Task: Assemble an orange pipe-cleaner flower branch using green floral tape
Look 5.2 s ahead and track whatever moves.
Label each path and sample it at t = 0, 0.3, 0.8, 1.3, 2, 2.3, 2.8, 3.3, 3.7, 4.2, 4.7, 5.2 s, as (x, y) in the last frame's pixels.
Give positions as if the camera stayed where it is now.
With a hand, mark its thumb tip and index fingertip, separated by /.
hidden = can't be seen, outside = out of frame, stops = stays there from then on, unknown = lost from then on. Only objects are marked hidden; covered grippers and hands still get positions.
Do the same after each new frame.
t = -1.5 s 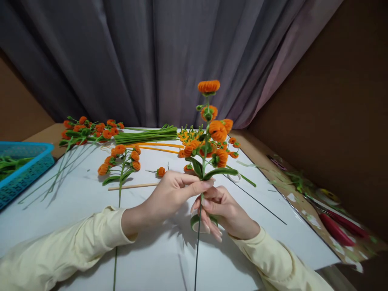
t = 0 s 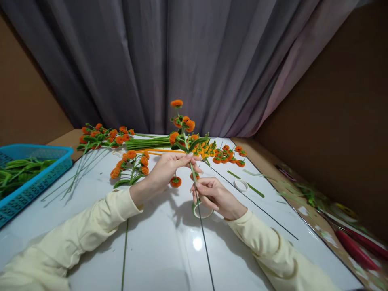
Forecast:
orange pipe-cleaner flower branch: (189, 151) (195, 155) (192, 160) (198, 161) (202, 164) (203, 165) (200, 165) (200, 162) (196, 159) (200, 161) stops
green floral tape roll: (203, 209) (204, 212) (205, 198) (201, 208) (197, 210) (197, 207) (198, 205) (201, 200) (199, 204) (200, 204) (197, 210) (194, 215)
left hand: (196, 154)/(199, 168) (204, 161)/(202, 174) (200, 168)/(194, 180) (208, 167)/(207, 181) (212, 175)/(220, 181) (216, 179)/(220, 183) (213, 173)/(211, 186) (211, 174)/(203, 175) (207, 169)/(196, 174) (212, 176)/(207, 174) (209, 174)/(215, 175) (209, 177)/(217, 179)
right hand: (194, 184)/(191, 194) (199, 191)/(181, 183) (194, 181)/(193, 193) (196, 183)/(194, 195) (195, 191)/(192, 202) (194, 191)/(191, 203) (191, 191)/(190, 200) (193, 187)/(196, 196) (192, 186)/(189, 193) (193, 189)/(197, 197) (192, 193)/(198, 195) (195, 199)/(197, 197)

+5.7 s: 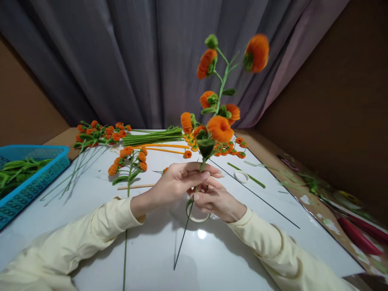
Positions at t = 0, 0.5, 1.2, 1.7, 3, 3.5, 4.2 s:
orange pipe-cleaner flower branch: (205, 155) (202, 156) (189, 151) (201, 153) (193, 136) (199, 137) (189, 134)
green floral tape roll: (198, 211) (197, 217) (198, 224) hidden (203, 215) (205, 216) hidden
left hand: (213, 173)/(221, 172) (208, 176)/(218, 175) (204, 170)/(223, 171) (214, 187)/(221, 183) (204, 163)/(214, 162) (209, 165)/(211, 166) (201, 159)/(199, 161)
right hand: (190, 197)/(193, 192) (192, 201)/(196, 199) (194, 200)/(190, 205) unknown

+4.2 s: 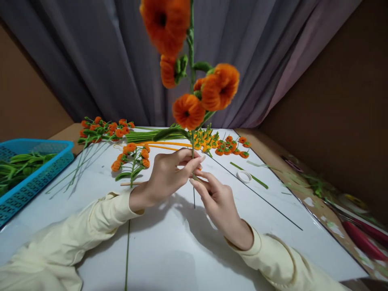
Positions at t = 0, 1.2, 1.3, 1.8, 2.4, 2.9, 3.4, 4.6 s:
orange pipe-cleaner flower branch: (192, 132) (186, 128) (186, 129) (188, 128) (195, 135) (207, 139) (201, 125) (196, 123)
green floral tape roll: hidden (210, 208) (211, 209) (211, 207) (208, 217) (208, 220) (207, 229) (204, 221)
left hand: (203, 157)/(201, 159) (202, 151)/(201, 158) (201, 149)/(200, 161) (202, 150)/(206, 160) (211, 158)/(215, 163) (218, 175)/(218, 173) (212, 166)/(220, 167) (214, 176)/(219, 165)
right hand: (193, 180)/(195, 187) (191, 179)/(179, 183) (190, 179)/(182, 187) (191, 184)/(189, 192) (190, 198)/(198, 198) (191, 209)/(200, 201) (200, 199)/(191, 213) (199, 212)/(190, 197)

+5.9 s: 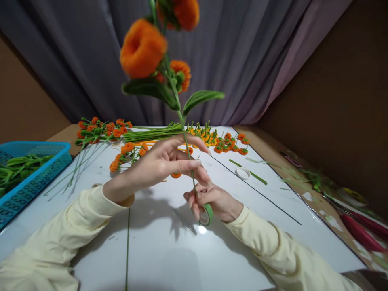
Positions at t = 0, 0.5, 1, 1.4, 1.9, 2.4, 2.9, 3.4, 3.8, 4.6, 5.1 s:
orange pipe-cleaner flower branch: (181, 115) (176, 117) (175, 118) (176, 119) (178, 111) (181, 112) (183, 109) (190, 113) (183, 111) (186, 124) (184, 120)
green floral tape roll: (205, 213) (204, 212) (202, 214) (203, 205) (199, 195) (204, 193) (210, 214) (217, 214) (214, 215) (218, 218) (219, 218)
left hand: (204, 162)/(206, 150) (210, 169)/(209, 152) (209, 171)/(217, 154) (208, 176)/(206, 163) (204, 170)/(204, 162) (204, 168)/(201, 161) (204, 165)/(200, 161) (207, 169)/(197, 168) (204, 165)/(193, 165) (202, 166)/(195, 172) (201, 163)/(194, 167)
right hand: (193, 194)/(187, 205) (192, 198)/(191, 202) (198, 213)/(193, 195) (196, 199)/(204, 194) (185, 216)/(191, 203) (193, 204)/(199, 205) (198, 194)/(199, 194) (187, 190)/(194, 192) (192, 184)/(200, 191) (193, 180)/(197, 181) (194, 179)/(200, 188)

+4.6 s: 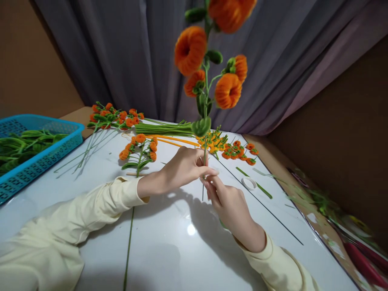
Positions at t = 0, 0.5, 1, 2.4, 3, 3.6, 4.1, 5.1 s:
orange pipe-cleaner flower branch: (206, 125) (205, 122) (200, 120) (213, 120) (215, 122) (221, 116) (219, 115) (224, 109)
green floral tape roll: (223, 224) (227, 225) (231, 218) (227, 233) (227, 246) (216, 242) (221, 245) (208, 236)
left hand: (217, 171)/(208, 175) (215, 168)/(208, 170) (213, 167)/(216, 156) (226, 176)/(226, 165) (228, 189)/(242, 171) (229, 174)/(233, 163) (234, 179)/(233, 168) (235, 178)/(238, 165)
right hand: (202, 182)/(205, 184) (205, 182)/(210, 192) (205, 181)/(213, 192) (208, 203)/(207, 206) (216, 225)/(195, 198) (205, 214)/(199, 220) (211, 226)/(205, 220) (205, 228)/(198, 210)

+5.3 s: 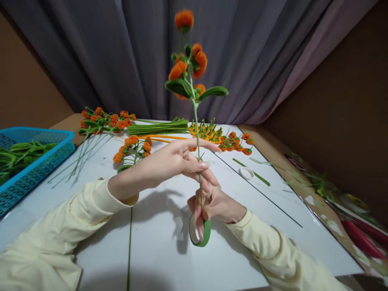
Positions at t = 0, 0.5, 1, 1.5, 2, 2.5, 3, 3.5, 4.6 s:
orange pipe-cleaner flower branch: (195, 103) (187, 87) (193, 88) (198, 90) (201, 92) (189, 84) (189, 86) (188, 91) (184, 93)
green floral tape roll: (200, 229) (197, 220) (202, 211) (193, 207) (197, 204) (203, 217) (204, 218) (204, 213) (207, 225)
left hand: (217, 167)/(223, 150) (214, 159)/(217, 146) (215, 158)/(207, 153) (216, 160)/(207, 153) (215, 159)/(207, 154) (214, 152)/(206, 149) (212, 152)/(215, 148) (214, 157)/(212, 154) (207, 161)/(212, 150)
right hand: (203, 217)/(196, 215) (201, 203)/(192, 211) (193, 234)/(194, 208) (192, 221)/(188, 204) (198, 214)/(182, 207) (195, 193)/(181, 202) (196, 196)/(194, 205) (192, 198)/(189, 208) (204, 200)/(191, 212)

